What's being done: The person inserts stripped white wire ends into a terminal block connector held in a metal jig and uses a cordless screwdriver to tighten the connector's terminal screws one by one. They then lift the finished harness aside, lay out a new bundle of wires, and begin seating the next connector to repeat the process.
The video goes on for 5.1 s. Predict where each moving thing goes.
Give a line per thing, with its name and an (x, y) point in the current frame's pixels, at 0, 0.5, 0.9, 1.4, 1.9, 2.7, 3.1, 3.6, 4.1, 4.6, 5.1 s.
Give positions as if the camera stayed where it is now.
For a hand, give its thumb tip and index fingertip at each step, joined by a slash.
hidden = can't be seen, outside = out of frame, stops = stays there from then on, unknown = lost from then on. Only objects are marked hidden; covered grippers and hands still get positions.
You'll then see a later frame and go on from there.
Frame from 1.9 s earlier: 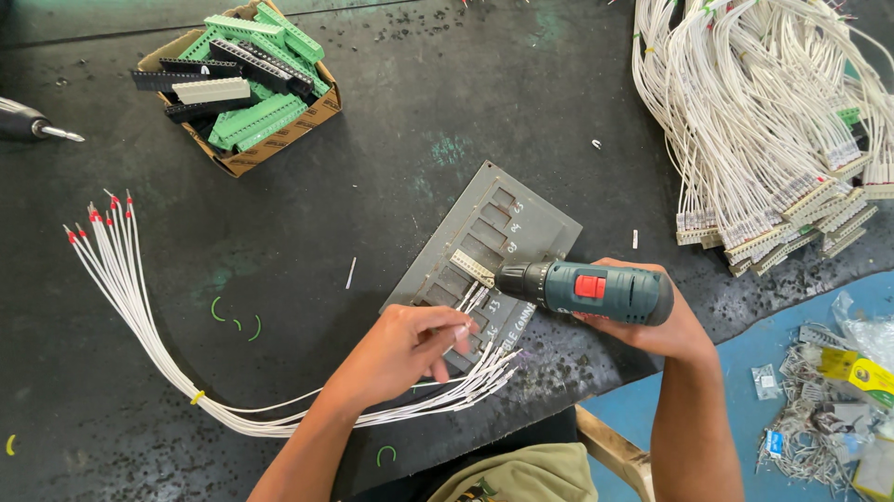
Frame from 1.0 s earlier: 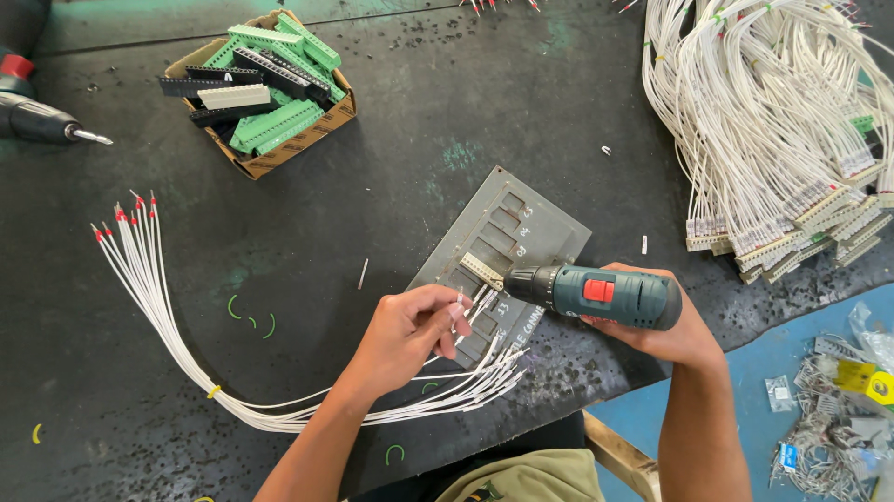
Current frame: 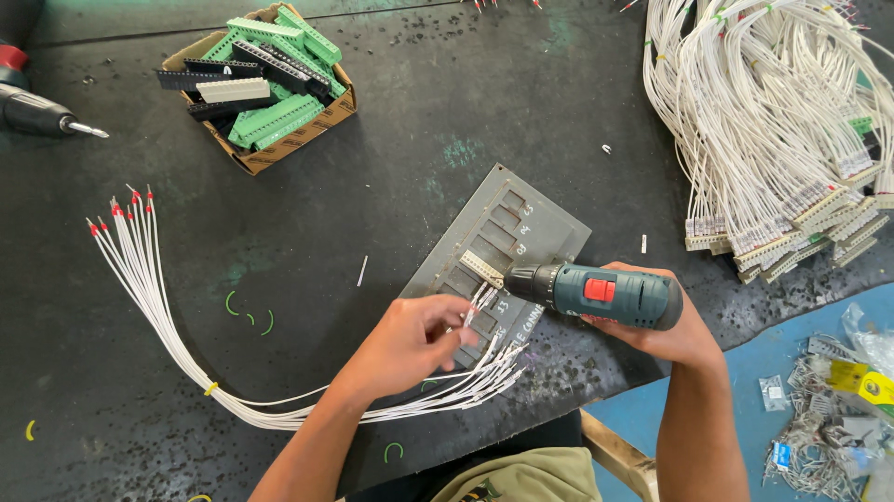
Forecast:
left hand: (460, 332)/(474, 319) (465, 315)/(468, 315) (463, 313)/(466, 315) (463, 315)/(473, 313) (448, 322)/(451, 320) (447, 287)/(443, 286) (446, 296)/(440, 300) (446, 296)/(440, 299) (441, 297)/(435, 298) (444, 298)/(438, 299) (449, 292)/(442, 295)

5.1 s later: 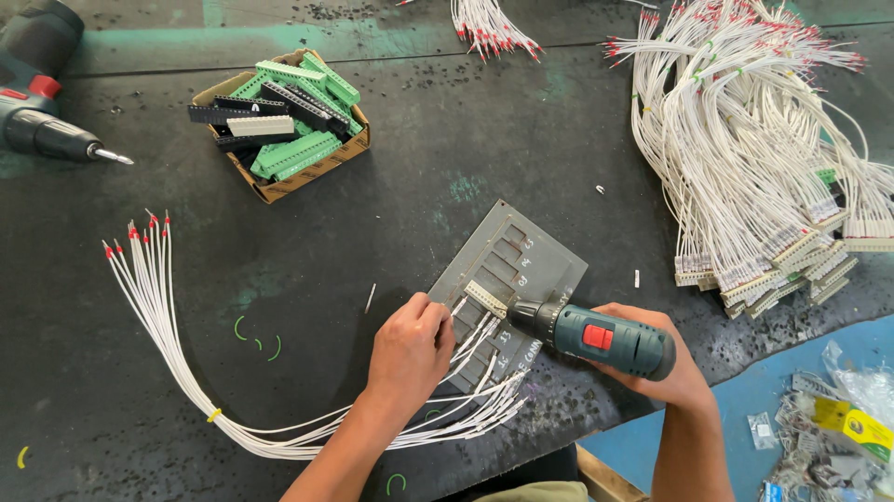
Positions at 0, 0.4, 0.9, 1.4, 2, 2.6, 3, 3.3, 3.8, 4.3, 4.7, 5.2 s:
teal cordless screwdriver: (598, 337) (597, 336) (604, 362) (612, 405) (609, 371) (574, 321) (550, 302) (532, 290) (568, 292) (568, 309) stops
white wire bundle with yellow tie: (214, 414) (214, 412) (213, 418) (198, 384) (216, 410) stops
left hand: (449, 323)/(443, 326) (447, 322)/(442, 323) (450, 329)/(441, 334) (445, 349)/(440, 344) (448, 338)/(443, 337) (450, 325)/(442, 328) (450, 328)/(444, 329) (449, 327)/(443, 328) (475, 351)/(466, 349) (491, 375)/(484, 367) (495, 372)/(497, 381) (494, 373)/(489, 368)
right hand: (593, 363)/(586, 327) (589, 362)/(585, 328) (607, 376)/(590, 350) (604, 409)/(592, 378) (607, 402)/(594, 369) (563, 357)/(566, 340) (573, 332)/(561, 301) (574, 316)/(568, 294) (566, 333)/(556, 313) (560, 344)/(558, 325) stops

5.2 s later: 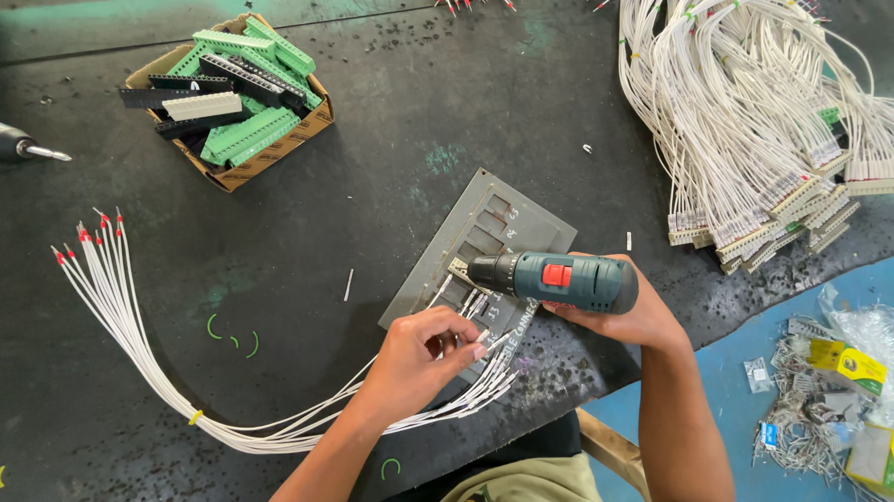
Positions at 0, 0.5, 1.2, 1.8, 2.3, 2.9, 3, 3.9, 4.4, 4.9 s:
left hand: (482, 349)/(478, 345) (470, 343)/(480, 332) (461, 329)/(465, 332) (461, 342)/(464, 339) (456, 317)/(444, 312) (466, 323)/(461, 323) (466, 321)/(461, 321) (474, 341)/(471, 326) (474, 338)/(470, 334) (472, 351)/(471, 340)

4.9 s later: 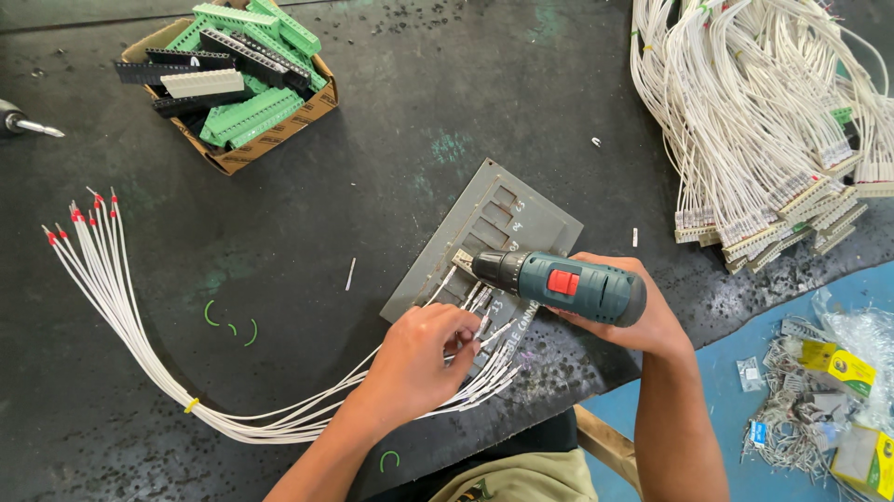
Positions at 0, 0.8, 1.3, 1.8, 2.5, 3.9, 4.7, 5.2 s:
teal cordless screwdriver: (566, 284) (564, 279) (573, 276) (575, 278) (576, 280) (590, 314) (598, 316) (606, 308)
white wire bundle with yellow tie: (191, 404) (192, 405) (193, 406) (193, 406) (193, 407) (148, 365) (181, 398) (193, 412)
left hand: (474, 344)/(474, 332) (442, 311)/(445, 299) (444, 306)/(444, 300) (447, 303)/(448, 296) (451, 301)/(454, 292) (444, 335)/(443, 323) (455, 319)/(448, 320) (458, 310)/(451, 316)
right hand: (554, 313)/(556, 290) (552, 309)/(552, 287) (559, 309)/(559, 287) (563, 313)/(561, 288) (563, 316)/(561, 294) (592, 351)/(593, 302) (596, 351)/(600, 304) (596, 347)/(596, 323)

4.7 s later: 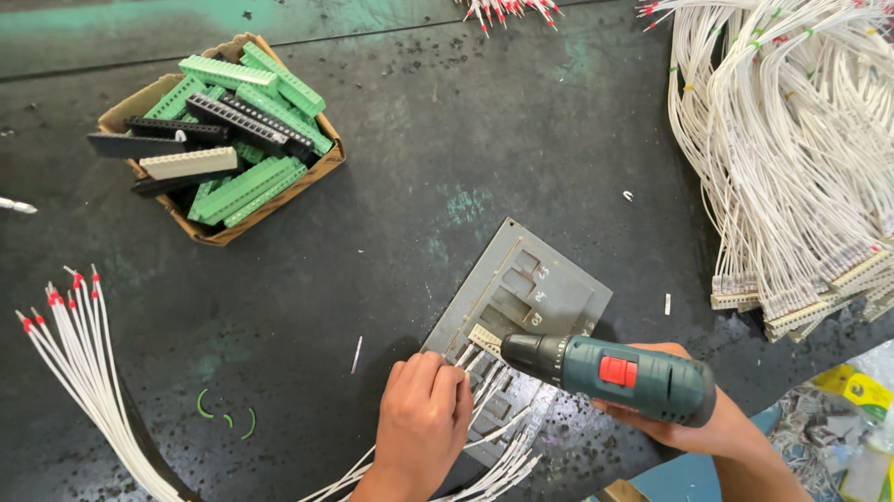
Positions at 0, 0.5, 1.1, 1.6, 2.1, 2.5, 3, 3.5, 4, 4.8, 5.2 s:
teal cordless screwdriver: (616, 374) (626, 370) (572, 369) (580, 337) (598, 339) (603, 345) (604, 346) (607, 347) (607, 345) (628, 369) (591, 364)
white wire bundle with yellow tie: (170, 495) outside outside outside outside outside outside outside (186, 494) stops
left hand: (465, 384)/(459, 388) (470, 375)/(463, 385) (470, 369)/(461, 380) (499, 398)/(490, 394) (496, 394)/(488, 399) (481, 379)/(471, 389) (481, 377)/(470, 389) (482, 372)/(472, 383) (484, 362)/(478, 375) stops
right hand: (612, 412)/(618, 361) (614, 411)/(614, 384) (611, 397)/(605, 354) (603, 376)/(604, 348) (587, 376)/(582, 353) (590, 383)/(586, 357) (592, 384)/(589, 359) (594, 383)/(591, 357) (593, 384)/(589, 360) (624, 410)/(617, 379) (642, 399)/(618, 361)

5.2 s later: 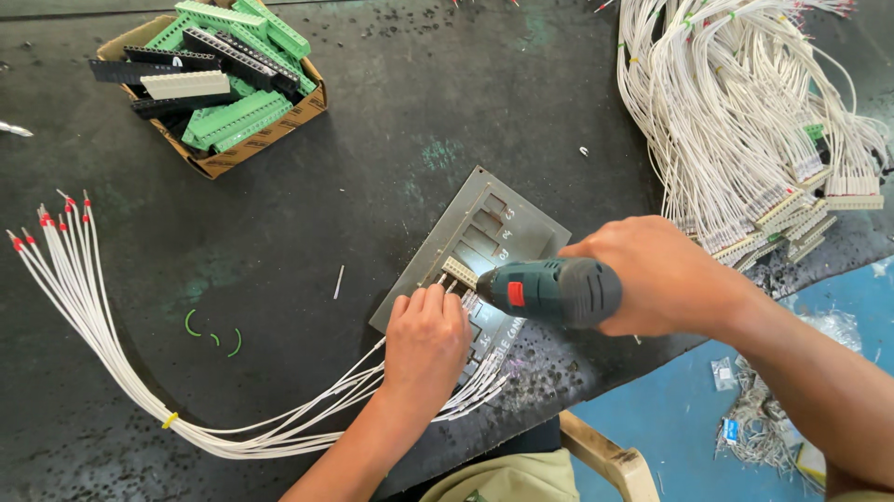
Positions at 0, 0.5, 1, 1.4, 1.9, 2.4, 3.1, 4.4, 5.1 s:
teal cordless screwdriver: (550, 290) (575, 287) (572, 293) (576, 301) (578, 307) (578, 310) (582, 311) (585, 315) (595, 304)
left hand: (459, 312)/(453, 321) (473, 372)/(455, 368) (471, 353)/(468, 340) (458, 348)/(470, 352) (458, 349)/(460, 355) (455, 353)/(460, 357) (437, 313)/(428, 309) (426, 313)/(424, 315) (426, 308)/(433, 302)
right hand: (595, 316)/(573, 285) (567, 326)/(559, 304) (565, 326)/(561, 305) (566, 330)/(563, 308) (570, 335)/(565, 309) (576, 337)/(568, 310) (580, 336)/(570, 309) (581, 340)/(571, 309) (575, 340)/(579, 319)

